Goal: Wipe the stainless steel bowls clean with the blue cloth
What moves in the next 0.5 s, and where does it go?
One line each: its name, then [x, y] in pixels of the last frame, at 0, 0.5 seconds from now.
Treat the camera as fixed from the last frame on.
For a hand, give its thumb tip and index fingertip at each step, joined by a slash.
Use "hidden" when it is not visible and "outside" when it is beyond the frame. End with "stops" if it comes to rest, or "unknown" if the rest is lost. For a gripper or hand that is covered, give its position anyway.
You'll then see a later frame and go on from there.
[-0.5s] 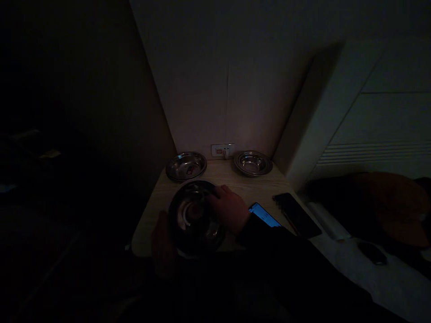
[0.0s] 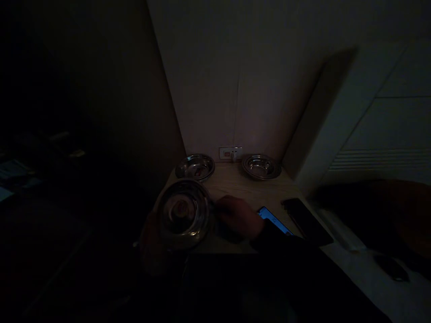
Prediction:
blue cloth: [224, 224] [215, 215]
right hand: [218, 214]/[211, 213] [216, 208]/[215, 195]

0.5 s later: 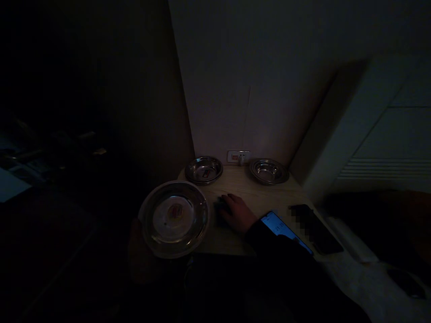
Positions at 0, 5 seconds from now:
blue cloth: [223, 216] [234, 215]
stack of steel bowls: [269, 171] [283, 171]
right hand: [224, 210]/[223, 197] [300, 174]/[299, 175]

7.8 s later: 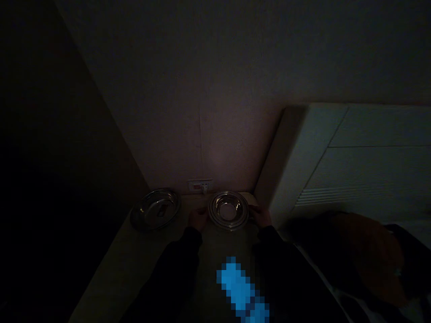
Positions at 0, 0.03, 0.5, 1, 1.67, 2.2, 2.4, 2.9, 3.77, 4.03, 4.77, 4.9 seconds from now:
blue cloth: hidden hidden hidden hidden [182, 275] [174, 286] [163, 295] [163, 302] [153, 307] [161, 298] [186, 275] [185, 276]
left hand: [210, 207]/[210, 208] [211, 207]/[211, 207] [214, 201]/[213, 201] [203, 208]/[202, 205] [173, 278]/[164, 263] [163, 286]/[166, 276] [150, 287]/[156, 284] [156, 303]/[157, 274] [143, 288]/[144, 276] [149, 289]/[153, 273] [179, 297]/[181, 281] [178, 299]/[181, 281]
right hand: [247, 205]/[247, 203] [247, 204]/[247, 202] [249, 200]/[250, 198] [253, 201]/[255, 197] [185, 263]/[187, 255] [180, 268]/[186, 252] [179, 275]/[187, 283] [173, 282]/[181, 254] [161, 286]/[163, 274] [171, 274]/[174, 272] [197, 266]/[190, 252] [195, 273]/[189, 259]

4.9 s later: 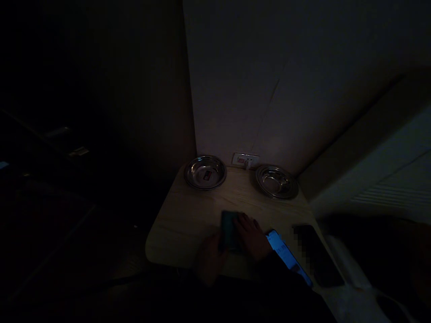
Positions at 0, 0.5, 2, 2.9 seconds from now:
stainless steel bowl with sticker: [205, 172] [205, 172] [207, 167] [223, 169]
left hand: [225, 246]/[225, 234] [223, 235]/[221, 221] [186, 169]/[186, 167] [203, 173]/[195, 163]
right hand: [238, 232]/[232, 219] [245, 229]/[239, 217] [227, 161]/[227, 160] [250, 173]/[250, 172]

